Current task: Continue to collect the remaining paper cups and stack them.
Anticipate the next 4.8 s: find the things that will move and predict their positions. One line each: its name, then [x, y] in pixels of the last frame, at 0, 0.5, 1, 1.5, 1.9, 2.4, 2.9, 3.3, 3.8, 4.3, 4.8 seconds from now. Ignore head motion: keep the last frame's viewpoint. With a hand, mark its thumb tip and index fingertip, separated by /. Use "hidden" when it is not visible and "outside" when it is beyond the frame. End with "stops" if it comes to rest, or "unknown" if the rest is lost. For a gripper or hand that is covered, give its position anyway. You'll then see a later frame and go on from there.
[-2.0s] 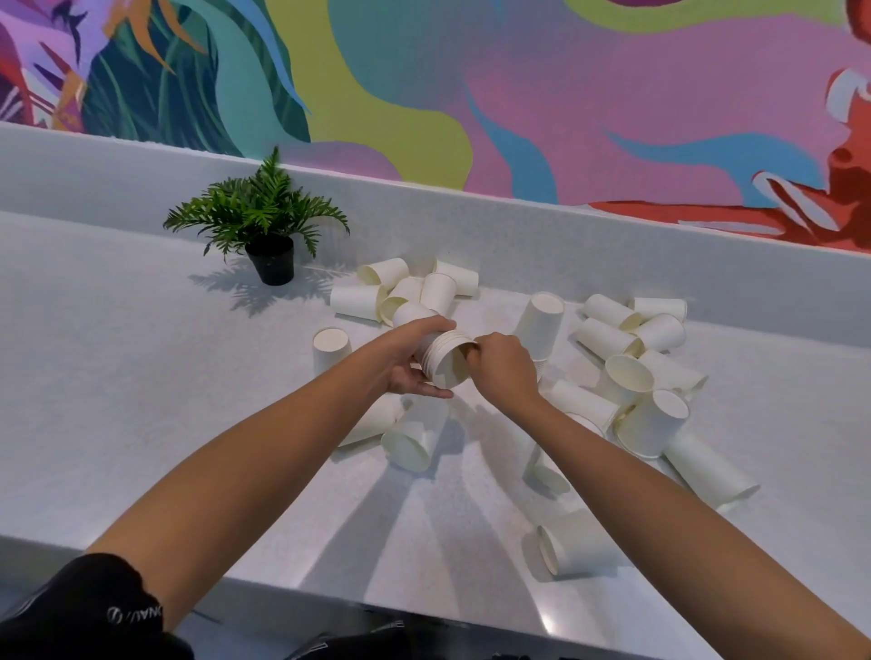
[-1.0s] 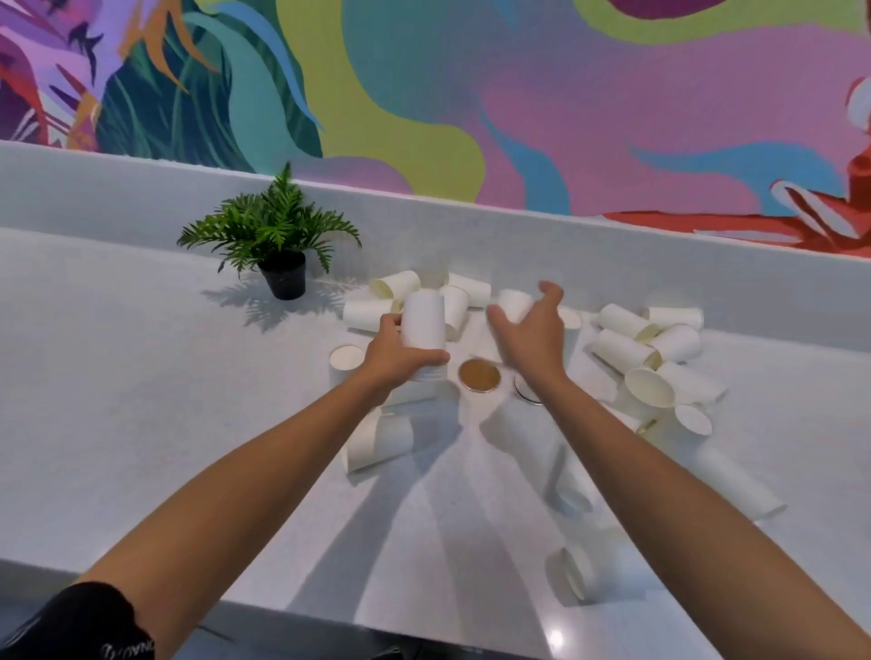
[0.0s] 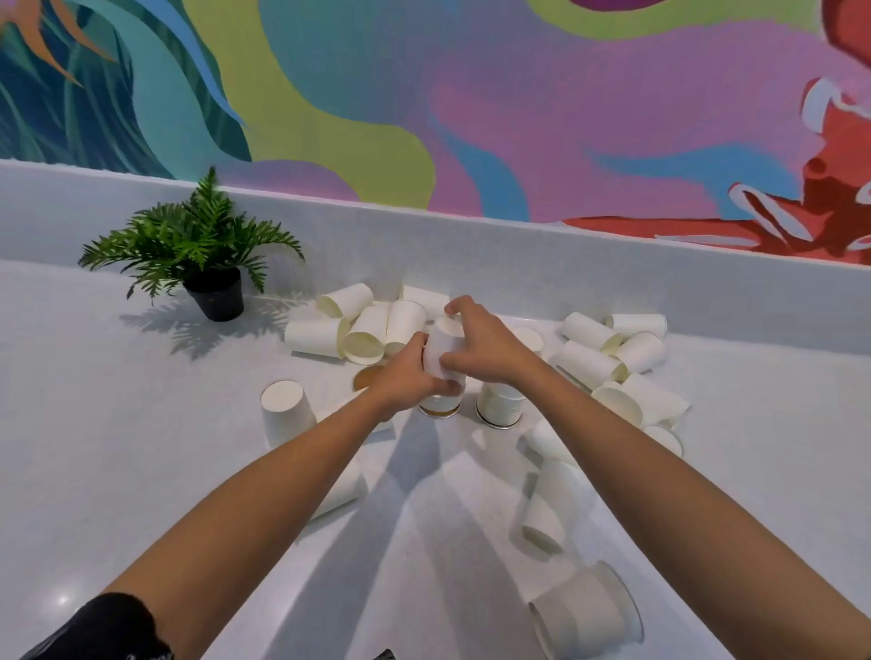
white paper cup: [404, 325] [404, 325] [404, 325] [404, 325] [404, 325] [404, 325] [404, 325] [414, 316] [427, 273] [459, 256] [454, 250]
left hand: [466, 390]/[444, 350] [460, 395]/[443, 355] [454, 400]/[437, 362] [457, 397]/[442, 359] [436, 392]/[435, 350] [397, 342]/[405, 293] [403, 342]/[418, 295] [421, 338]/[413, 296] [418, 260]/[424, 277] [416, 300]/[403, 296] [402, 298]/[410, 287]
right hand: [444, 357]/[448, 307] [446, 362]/[446, 333] [444, 365]/[448, 341] [450, 363]/[451, 339] [448, 364]/[450, 337] [418, 335]/[430, 302] [427, 329]/[442, 306] [428, 327]/[445, 302] [424, 267]/[449, 271] [460, 247]/[482, 264] [467, 239]/[466, 253]

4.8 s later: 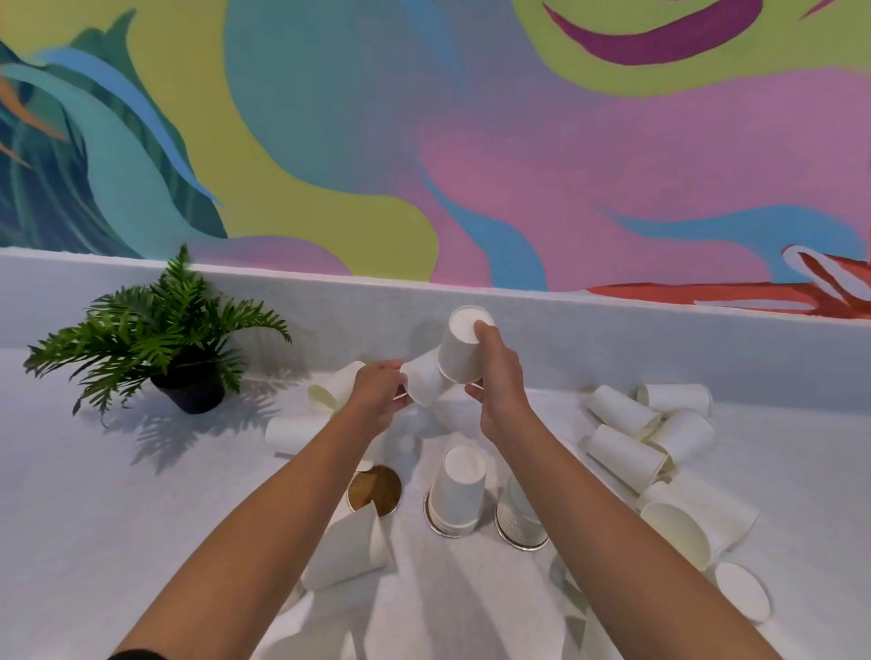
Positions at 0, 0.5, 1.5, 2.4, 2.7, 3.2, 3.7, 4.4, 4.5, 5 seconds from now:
white paper cup: [464, 343] [463, 347] [442, 333] [457, 357] [448, 359] hidden hidden hidden hidden hidden
white paper cup: [364, 444] [364, 444] [364, 444] [386, 337] [400, 299] [432, 341] [450, 340] [453, 348] [453, 351] hidden
white paper cup: [336, 388] [336, 388] [336, 388] [336, 388] [336, 388] [336, 388] [345, 381] [388, 344] [378, 327] [429, 339]
left hand: [404, 388]/[413, 371] [400, 393]/[417, 381] [414, 369]/[426, 366] [402, 339]/[367, 344] [423, 298]/[381, 298] [473, 357]/[435, 328] [366, 381]/[349, 364] [397, 325]/[357, 317] [379, 304]/[340, 310] [439, 319]/[406, 309]
right hand: [478, 328]/[478, 340] [480, 324]/[477, 332] [409, 360]/[446, 334] [430, 381]/[466, 360] [419, 386]/[458, 364] [418, 374]/[456, 342] [429, 366]/[468, 347] [434, 379]/[474, 361] [433, 384]/[474, 363] [411, 381]/[457, 340]

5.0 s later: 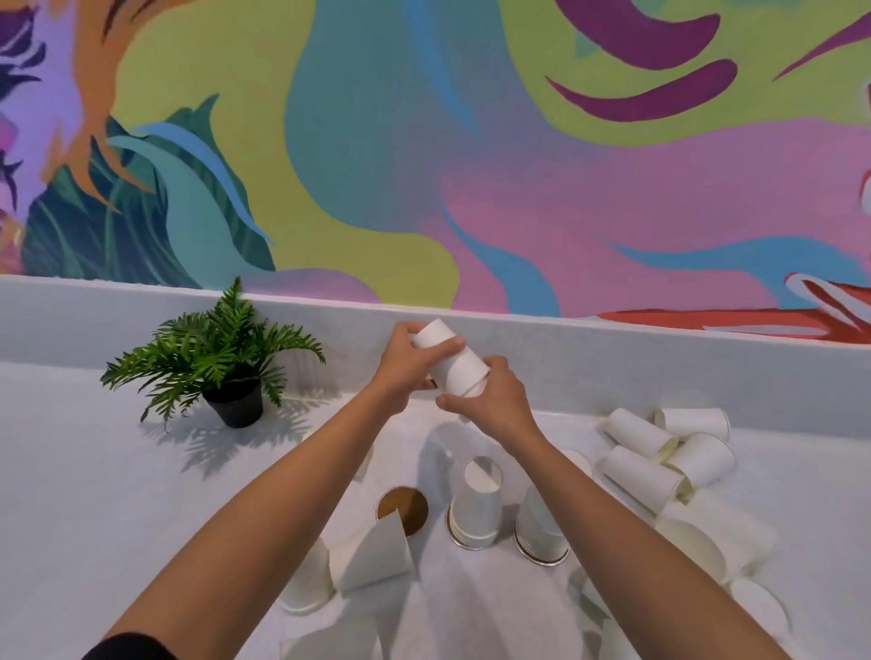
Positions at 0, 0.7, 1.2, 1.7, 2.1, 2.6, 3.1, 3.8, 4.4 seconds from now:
white paper cup: [450, 357] [450, 374] [445, 393] hidden hidden hidden hidden hidden hidden
white paper cup: [328, 446] [342, 451] [382, 413] [427, 391] [422, 373] [392, 444] [398, 476] [396, 482] [396, 487]
white paper cup: [370, 552] [370, 552] [370, 552] [370, 552] [370, 552] [370, 552] [370, 552] [370, 552] [366, 584]
left hand: [460, 340]/[430, 331] [340, 478]/[353, 415] [377, 443]/[386, 393] [395, 406]/[426, 351] [424, 350]/[433, 326] [405, 416]/[400, 420] [414, 460]/[411, 456] [407, 462]/[400, 454] [358, 522]/[345, 473]
right hand: [435, 395]/[476, 360] [435, 403]/[474, 377] [443, 424]/[474, 384] [436, 427]/[457, 376] [397, 407]/[437, 366] [366, 473]/[402, 433] [375, 504]/[409, 460] [372, 511]/[418, 459] [384, 561]/[418, 517]

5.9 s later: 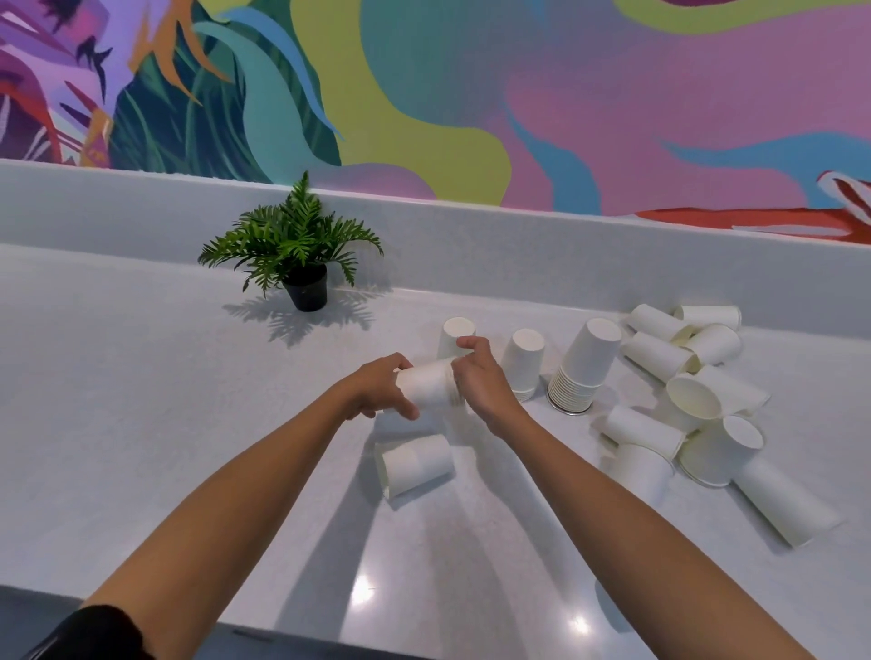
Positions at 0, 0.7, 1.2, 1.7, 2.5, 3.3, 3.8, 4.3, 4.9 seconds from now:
white paper cup: [423, 386] [380, 366] [420, 367] [513, 396] [556, 429] [554, 429] [537, 416] [520, 418] [488, 363]
white paper cup: [415, 464] [398, 469] [480, 320] [531, 355] hidden hidden hidden hidden hidden
white paper cup: [638, 476] [638, 476] [638, 476] [638, 476] [631, 494] [587, 395] hidden hidden hidden
white paper cup: [644, 431] [644, 431] [644, 431] [644, 431] [644, 431] [644, 431] [644, 438] [607, 378] hidden
left hand: [418, 412]/[412, 375] [374, 403]/[354, 365] [412, 409]/[399, 369] [526, 430]/[523, 392] [560, 478]/[539, 424] [565, 473]/[560, 416] [539, 469]/[524, 410] [507, 465]/[497, 417] [497, 380]/[476, 348]
right hand: [461, 362]/[459, 342] [410, 476]/[367, 444] [466, 328]/[497, 301] [527, 370]/[528, 338] [628, 470]/[639, 446] [590, 389]/[576, 379] [674, 442]/[703, 434] [661, 383]/[654, 359] [518, 394]/[523, 329]

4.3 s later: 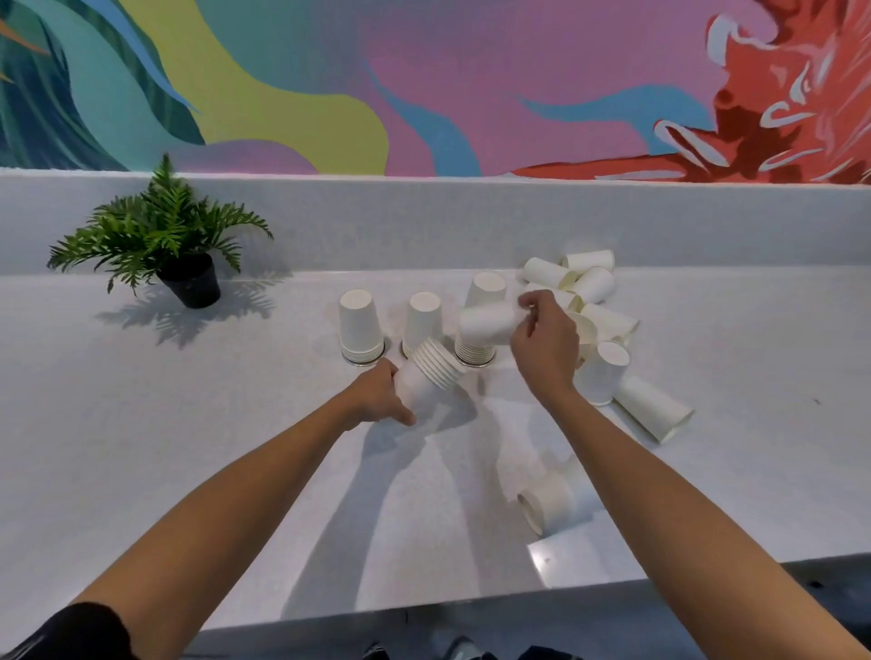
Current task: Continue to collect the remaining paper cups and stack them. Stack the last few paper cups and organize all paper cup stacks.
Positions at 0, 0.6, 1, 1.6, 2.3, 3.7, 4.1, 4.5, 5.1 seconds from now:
white paper cup: [425, 377] [382, 328] [354, 256] [357, 290] [357, 310] [359, 303] stops
white paper cup: [559, 497] [559, 497] [559, 497] [559, 497] [559, 497] [573, 405] [563, 333] [551, 332] [540, 341]
white paper cup: [582, 333] [582, 333] [582, 333] [582, 333] [582, 333] [582, 333] [577, 335] [571, 336] [575, 289]
left hand: [416, 421]/[403, 380] [385, 340]/[367, 314] [363, 247]/[339, 211] [367, 260]/[352, 233] [361, 284]/[364, 274] [570, 418]/[549, 389] [581, 333]/[565, 315] [566, 340]/[548, 314] [557, 357]/[545, 333]
right hand: [533, 319]/[526, 300] [410, 351]/[408, 290] [339, 298]/[372, 267] [335, 297]/[372, 284] [364, 297]/[383, 274] [584, 380]/[575, 363] [589, 315]/[574, 308] [574, 343]/[579, 296] [547, 301]/[567, 284]

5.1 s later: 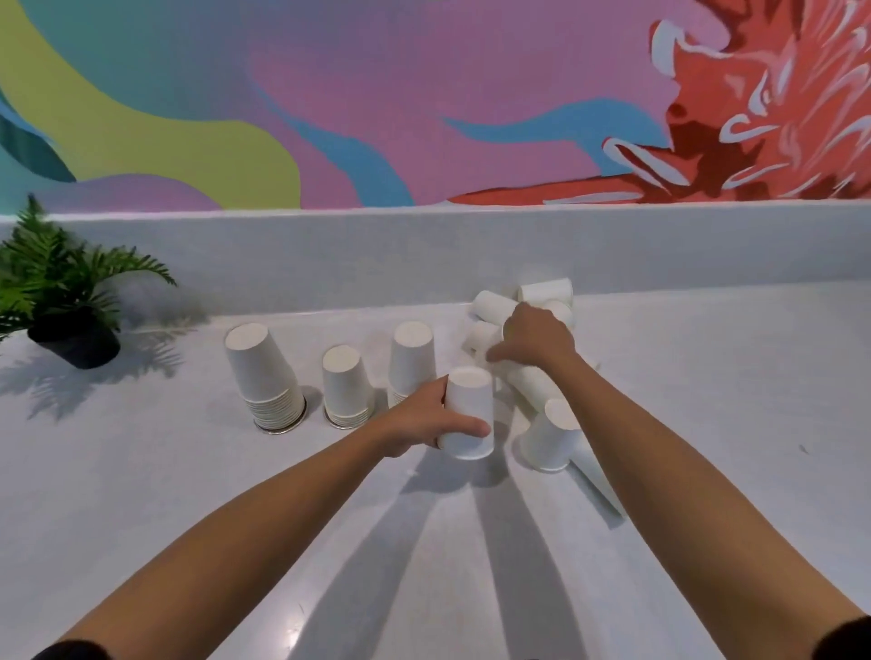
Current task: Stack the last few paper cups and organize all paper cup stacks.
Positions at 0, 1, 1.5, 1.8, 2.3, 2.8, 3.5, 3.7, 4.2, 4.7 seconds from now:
white paper cup: [467, 411] [477, 357] hidden hidden hidden hidden hidden hidden hidden hidden
white paper cup: [520, 333] [480, 286] [479, 333] [479, 382] [454, 433] hidden hidden hidden hidden hidden
white paper cup: [550, 435] [550, 435] [550, 435] [544, 441] [536, 397] [500, 407] [472, 402] [464, 405] [452, 423] hidden
white paper cup: [597, 480] [597, 480] [597, 480] [597, 480] [597, 480] [597, 480] [605, 480] [556, 384] [464, 350] [439, 403]
left hand: [491, 427]/[482, 392] [495, 346]/[490, 330] [505, 372]/[487, 335] [500, 429]/[477, 385] [459, 474]/[445, 420] [511, 455]/[485, 403] [490, 442]/[465, 403] [489, 445]/[459, 407] [475, 444]/[455, 403] [469, 427]/[454, 392]
right hand: [485, 351]/[510, 327] [469, 307]/[469, 303] [523, 326]/[523, 333] [529, 440]/[546, 390] [529, 377]/[547, 359] [494, 383]/[503, 370] [573, 474]/[599, 428] [538, 398]/[578, 358] [446, 318]/[486, 289] [430, 348]/[446, 348]

